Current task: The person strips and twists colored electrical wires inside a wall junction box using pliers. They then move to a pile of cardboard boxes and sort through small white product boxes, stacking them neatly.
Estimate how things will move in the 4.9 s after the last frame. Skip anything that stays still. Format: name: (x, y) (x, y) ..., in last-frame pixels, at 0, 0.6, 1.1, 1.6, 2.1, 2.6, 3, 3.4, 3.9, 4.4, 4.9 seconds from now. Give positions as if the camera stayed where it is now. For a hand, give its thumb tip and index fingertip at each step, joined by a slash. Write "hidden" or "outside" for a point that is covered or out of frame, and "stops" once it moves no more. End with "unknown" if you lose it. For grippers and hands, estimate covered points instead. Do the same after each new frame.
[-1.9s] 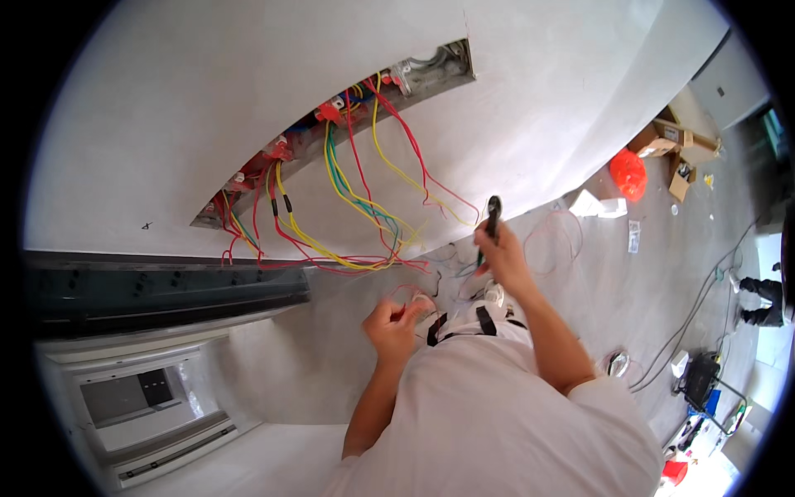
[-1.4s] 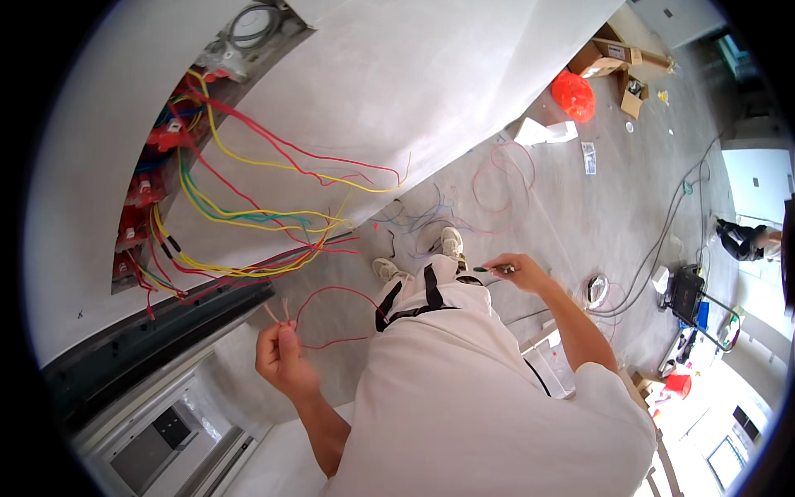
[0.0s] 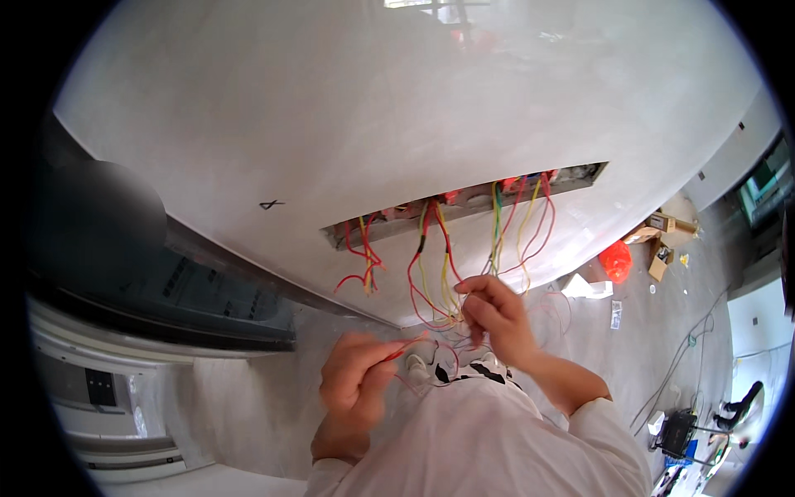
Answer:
bunch of short red wires: (397, 353) (499, 225) (501, 226) (501, 214) (502, 228) (501, 229) (505, 226) (501, 237) (489, 245) (430, 351) (465, 338)
long red wire: (461, 286) (513, 228) (529, 229) (528, 243) (541, 213) (541, 219) (546, 220) (535, 241) (519, 262) (504, 283) (505, 300)
left hand: (393, 358)/(393, 345) (501, 232)/(502, 224) (500, 226)/(499, 221) (496, 215)/(498, 211) (501, 232)/(505, 223) (503, 238)/(500, 233) (505, 230)/(504, 225) (501, 242)/(500, 238) (486, 236)/(485, 229) (441, 346)/(432, 342) (456, 345)/(466, 331)
right hand: (468, 304)/(459, 293) (532, 234)/(534, 214) (531, 245)/(527, 209) (520, 246)/(528, 215) (531, 223)/(520, 216) (529, 229)/(519, 227) (524, 248)/(527, 237) (549, 252)/(556, 237) (536, 262)/(519, 268) (514, 284)/(498, 291) (491, 341)/(499, 314)

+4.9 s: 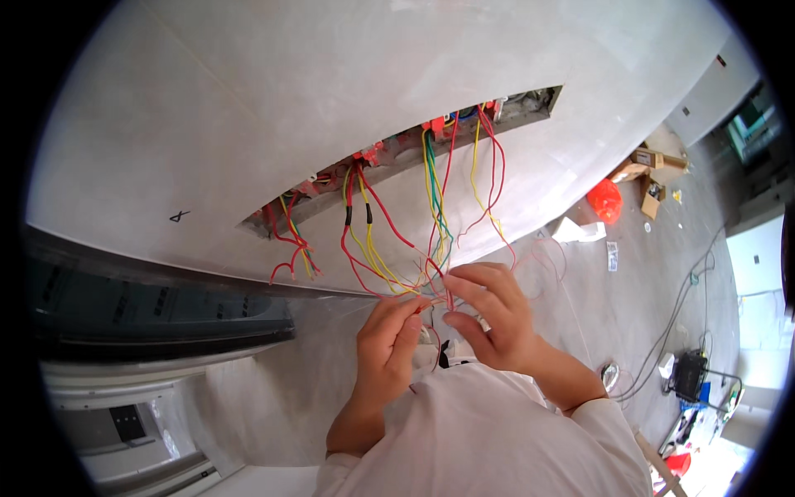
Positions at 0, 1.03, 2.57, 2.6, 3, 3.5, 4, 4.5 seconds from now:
green-handled wire stripper: hidden (498, 351) (447, 313) (449, 312) (456, 314) (455, 304) (457, 305) (460, 312)
bunch of short red wires: (424, 309) (339, 309) (427, 302) (429, 301) (422, 330) (432, 299) (434, 303) (439, 305)
left hand: (414, 319)/(424, 301) (335, 317)/(335, 285) (423, 310)/(416, 313) (427, 312)/(415, 314) (457, 316)/(414, 331) (434, 304)/(430, 292) (436, 311)/(434, 297) (446, 318)/(437, 306)
right hand: (452, 311)/(450, 281) (497, 356)/(502, 347) (452, 320)/(450, 290) (452, 322)/(450, 291) (444, 333)/(448, 316) (451, 321)/(456, 289) (464, 318)/(462, 284) (467, 320)/(467, 299)

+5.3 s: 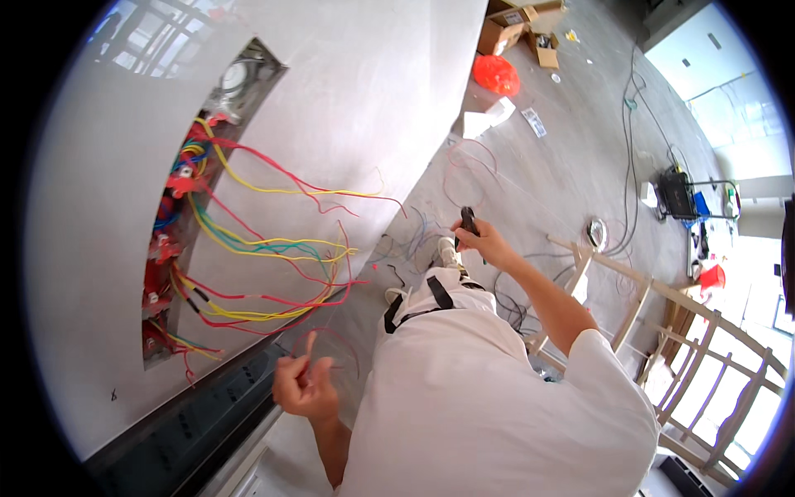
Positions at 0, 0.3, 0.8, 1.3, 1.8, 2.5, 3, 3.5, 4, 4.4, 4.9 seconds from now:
green-handled wire stripper: (467, 226) (480, 273) hidden hidden hidden hidden hidden hidden hidden hidden hidden
bunch of short red wires: (307, 360) (286, 355) (240, 375) (222, 290) (228, 240) (221, 235) (234, 235) (228, 241) (223, 241) (226, 240) (231, 237)
long red wire: (288, 302) (288, 302) (288, 302) (243, 280) (248, 214) (254, 197) (266, 186) (255, 192) (249, 172) (258, 180) (261, 189)
left hand: (322, 351)/(309, 367) (281, 361)/(282, 361) (242, 386)/(237, 372) (215, 294)/(214, 288) (230, 246)/(225, 235) (217, 238)/(215, 232) (230, 243)/(225, 236) (232, 239)/(222, 235) (224, 243)/(221, 232) (229, 245)/(225, 229) (233, 236)/(228, 237)
right hand: (457, 234)/(453, 232) (481, 281)/(470, 277) (470, 274)/(451, 266) (274, 288)/(257, 253) (238, 213)/(241, 197) (282, 291)/(262, 303) (246, 225)/(252, 222) (240, 238)/(232, 229) (235, 233)/(235, 231) (243, 239)/(243, 230) (256, 263)/(242, 246)

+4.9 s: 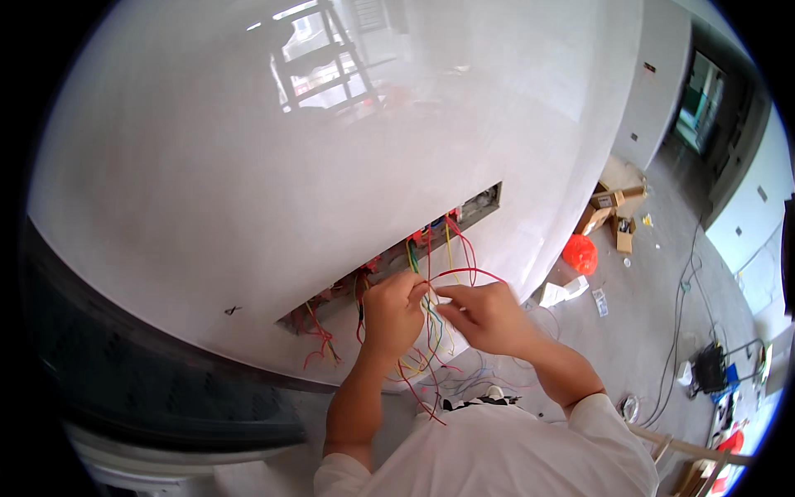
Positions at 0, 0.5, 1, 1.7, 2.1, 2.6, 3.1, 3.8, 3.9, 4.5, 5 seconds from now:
bunch of short red wires: (422, 287) (436, 288) (427, 289) (419, 294) (418, 296) (418, 298) (416, 295) (418, 305) stops
long red wire: (457, 270) (445, 283) (436, 284) (427, 289) (427, 295) (427, 294) (426, 291) (428, 302) stops
left hand: (424, 287)/(421, 286) (429, 293)/(427, 290) (423, 294)/(420, 293) (421, 298)/(420, 298) (418, 300)/(421, 298) (417, 302)/(417, 305) (414, 303)/(413, 304) (418, 306)/(417, 308) stops
right hand: (445, 309)/(440, 295) (450, 294)/(451, 292) (436, 285)/(439, 287) (440, 298)/(438, 291) (428, 297)/(428, 310) (428, 306)/(436, 297) (434, 305)/(425, 294) (429, 307)/(434, 303) (427, 304)/(432, 307) (427, 316)/(432, 314) (430, 313)/(431, 304)

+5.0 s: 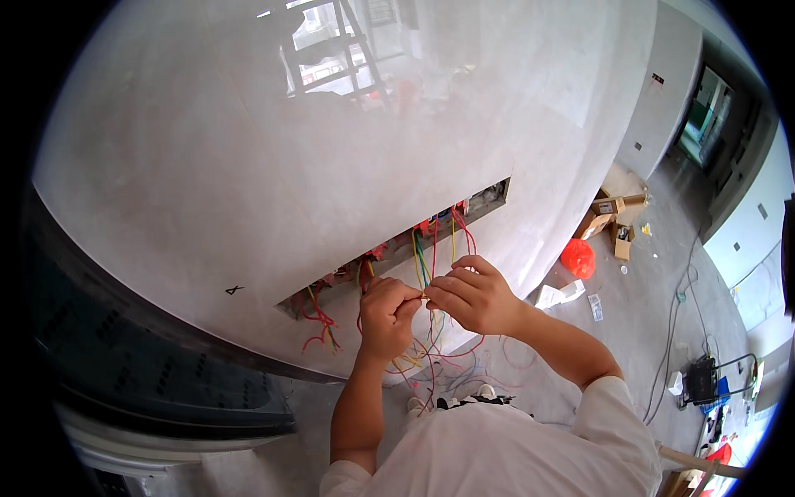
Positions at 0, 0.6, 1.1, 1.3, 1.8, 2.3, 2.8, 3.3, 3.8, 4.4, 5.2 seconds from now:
yellow and black pliers: hidden hidden hidden hidden hidden hidden hidden hidden hidden (514, 406) (558, 332)
bunch of short red wires: (419, 298) (419, 300) (416, 302) (422, 300) (401, 309) (354, 313) (381, 316) (426, 310) (380, 328) stops
long red wire: (429, 296) (430, 296) (427, 298) (432, 298) (410, 312) (388, 310) (409, 309) (445, 307) (395, 330) stops
left hand: (419, 299)/(416, 301) (414, 301)/(412, 302) (415, 302)/(415, 300) (420, 301)/(424, 297) (418, 307)/(411, 307) (395, 303)/(397, 298) (414, 304)/(411, 298) (427, 301)/(428, 289) (497, 401)/(509, 398) (492, 411)/(486, 409) (509, 385)/(511, 373)
right hand: (433, 303)/(435, 294) (433, 305)/(439, 292) (429, 303)/(430, 309) (436, 297)/(440, 306) (425, 306)/(431, 319) (508, 409)/(503, 406) (509, 413)/(507, 408) (522, 401)/(521, 399) (503, 412)/(503, 405) (522, 415)/(526, 408) (556, 343)/(538, 337)

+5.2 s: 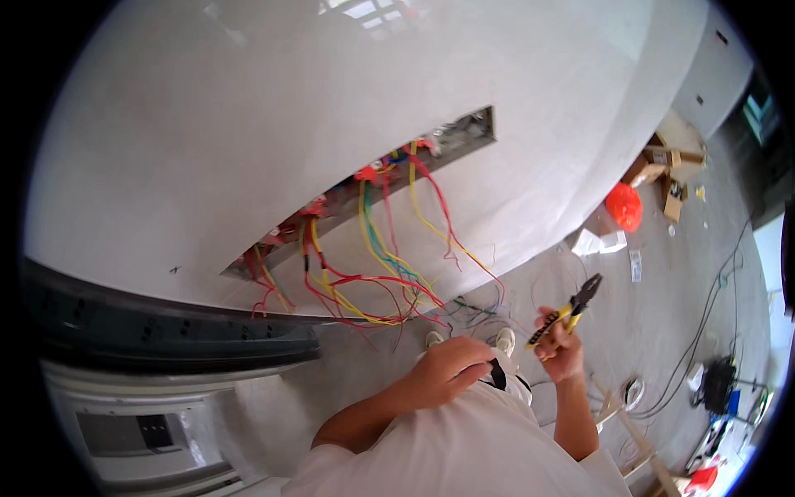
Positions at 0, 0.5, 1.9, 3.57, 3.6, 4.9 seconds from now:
yellow and black pliers: (569, 309) (435, 314) (447, 299) (452, 291) (451, 288) (423, 267)
bunch of short red wires: (348, 281) (373, 256) (365, 383) (395, 336) (395, 335) (385, 255)
long red wire: (373, 278) (420, 243) (443, 242) (442, 246) (441, 241) (439, 226)
left hand: (484, 372)/(489, 358) (356, 265)/(354, 255) (392, 280)/(391, 277) (389, 269)/(391, 269) (388, 266)/(390, 266) (357, 268)/(353, 266)
right hand: (562, 325)/(545, 310) (424, 335)/(419, 312) (430, 318)/(443, 316) (445, 316)/(456, 314) (444, 316)/(455, 313) (415, 275)/(415, 255)

